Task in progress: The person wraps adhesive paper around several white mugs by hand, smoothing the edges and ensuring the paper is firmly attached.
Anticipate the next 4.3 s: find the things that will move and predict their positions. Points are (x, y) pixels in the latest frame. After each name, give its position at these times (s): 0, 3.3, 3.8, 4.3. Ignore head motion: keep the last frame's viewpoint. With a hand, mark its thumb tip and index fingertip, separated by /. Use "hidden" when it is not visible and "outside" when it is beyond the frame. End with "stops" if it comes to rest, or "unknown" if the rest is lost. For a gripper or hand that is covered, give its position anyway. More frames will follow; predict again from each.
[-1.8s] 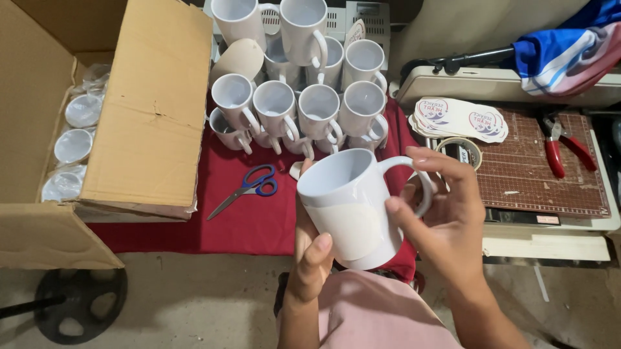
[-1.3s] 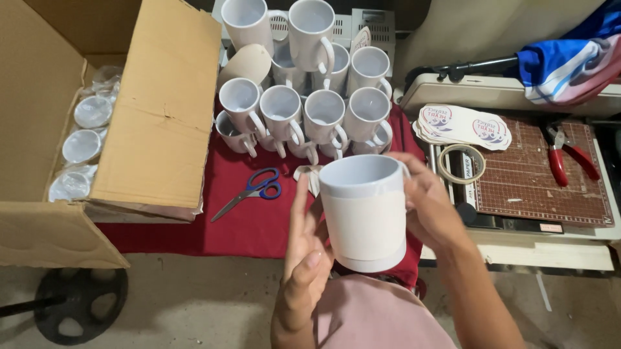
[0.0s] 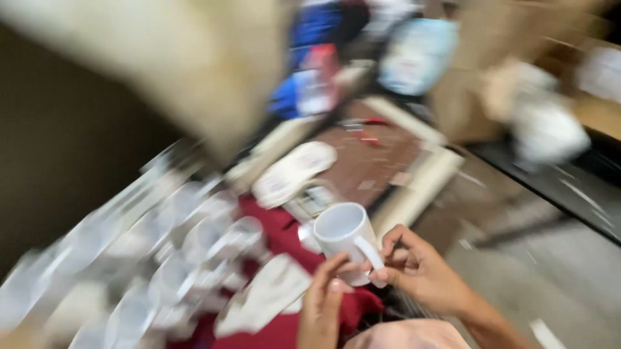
white mug with paper wrap: (346, 242) (596, 20) stops
right hand: (382, 271)/(386, 256) (580, 102)/(580, 94) (607, 105)/(615, 100) (486, 93)/(482, 87)

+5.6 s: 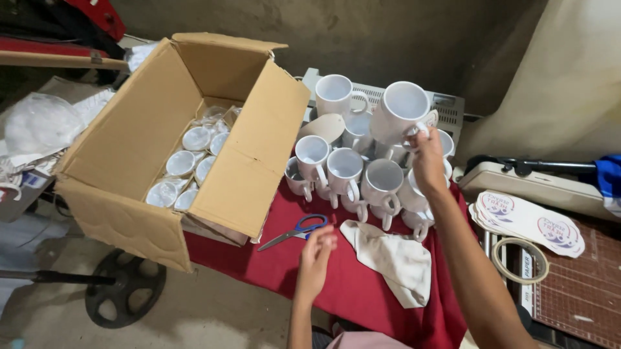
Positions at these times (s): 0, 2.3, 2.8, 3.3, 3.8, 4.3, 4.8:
white mug: (400, 113) outside outside hidden hidden hidden hidden
white mug: (334, 98) (334, 98) (334, 98) (334, 98) (334, 98) (329, 77) (350, 81)
white adhesive paper strip: (323, 128) (323, 128) (323, 128) (323, 128) (323, 128) (323, 128) (336, 113)
right hand: (422, 133)/(415, 134) outside outside outside (437, 146)/(439, 140) (348, 78)/(355, 73) (382, 72)/(385, 83)

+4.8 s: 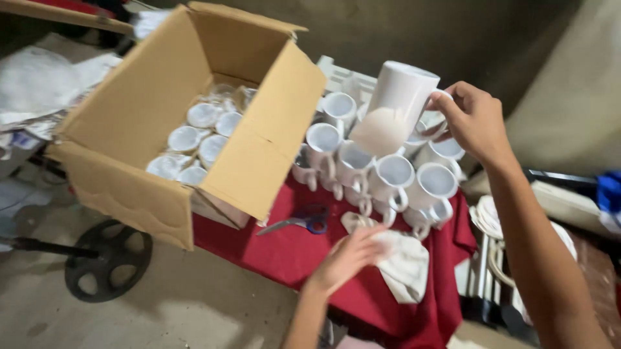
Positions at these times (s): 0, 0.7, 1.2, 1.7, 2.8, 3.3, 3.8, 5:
white mug: (402, 99) (491, 212) (498, 225) (487, 243) (479, 262) (476, 263) (482, 274) (470, 201)
white adhesive paper strip: (380, 131) (404, 202) (398, 200) (388, 193) (411, 231) (410, 231) (419, 235) (422, 189)
left hand: (356, 232)/(380, 228) (415, 220)/(389, 197) (432, 227)/(430, 216) (437, 242)/(429, 231) (416, 262)/(417, 224) (412, 262)/(421, 228) (417, 263)/(425, 230) (428, 215)/(426, 182)
right hand: (438, 92)/(437, 104) (512, 208)/(508, 213) (514, 229)/(504, 235) (512, 245)/(496, 254) (490, 283)/(497, 265) (467, 298)/(470, 276) (467, 302)/(470, 295) (458, 235)/(458, 223)

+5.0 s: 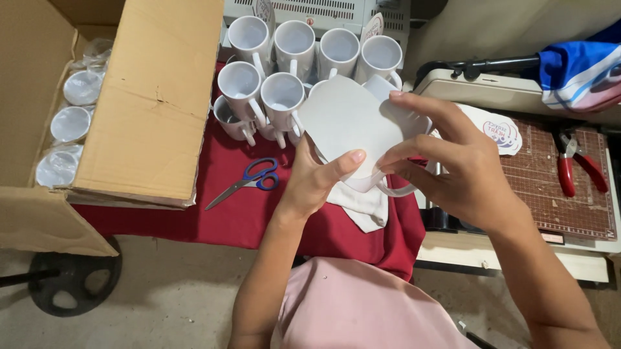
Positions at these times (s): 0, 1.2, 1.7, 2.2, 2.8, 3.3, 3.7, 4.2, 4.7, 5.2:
white mug: (383, 136) (402, 153) (402, 167) (401, 182) (399, 202) (399, 215) (406, 232) (404, 229) (397, 217) (387, 212)
white adhesive paper strip: (349, 124) (382, 121) (391, 143) (392, 164) (400, 240) (396, 245) (407, 274) (404, 261) (401, 248) (392, 237)
left hand: (356, 156)/(351, 114) (394, 197)/(355, 116) (374, 162)/(365, 124) (392, 219)/(369, 148) (393, 256)/(379, 174) (395, 263)/(378, 200) (400, 278)/(388, 233) (409, 275)/(404, 246) (395, 255)/(384, 204) (394, 248)/(377, 195)
right hand: (394, 170)/(389, 158) (415, 181)/(408, 159) (410, 198)/(408, 184) (422, 188)/(404, 179) (406, 238)/(406, 239) (417, 250)/(409, 239) (487, 237)/(489, 221) (441, 252)/(446, 223) (484, 223)/(463, 198) (426, 232)/(423, 199)

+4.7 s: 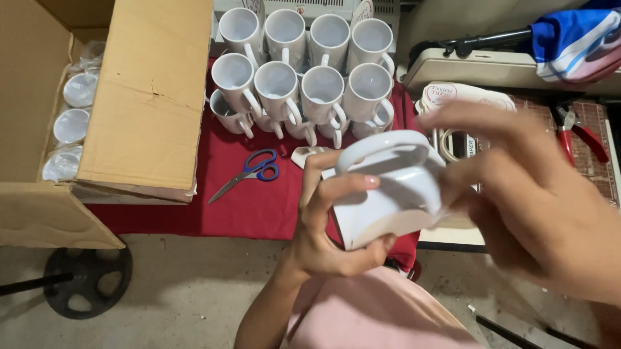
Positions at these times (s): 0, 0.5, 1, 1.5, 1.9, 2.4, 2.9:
white mug: (384, 197) (374, 192) (373, 197) (385, 196) (385, 182) (440, 172) (598, 248)
white adhesive paper strip: (390, 227) (380, 217) (382, 220) (387, 231) (399, 205) (435, 175) (588, 245)
left hand: (386, 235)/(370, 184) (385, 228)/(363, 176) (387, 231)/(367, 183) (385, 234)/(374, 193) (386, 220)/(364, 172) (402, 175)/(402, 143) (565, 235)/(568, 230)
right hand: (469, 198)/(446, 173) (412, 209)/(408, 177) (406, 208)/(398, 174) (396, 206)/(414, 122) (400, 163)/(404, 107) (488, 160)/(441, 116) outside

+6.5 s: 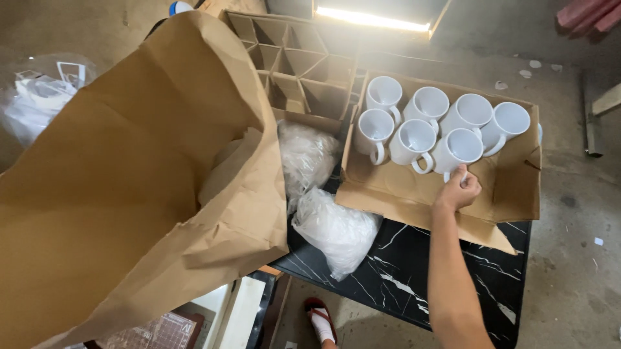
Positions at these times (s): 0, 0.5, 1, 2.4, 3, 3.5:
right hand: (463, 165)/(459, 175) (437, 200)/(455, 194) (142, 301)/(139, 288) outside outside unknown

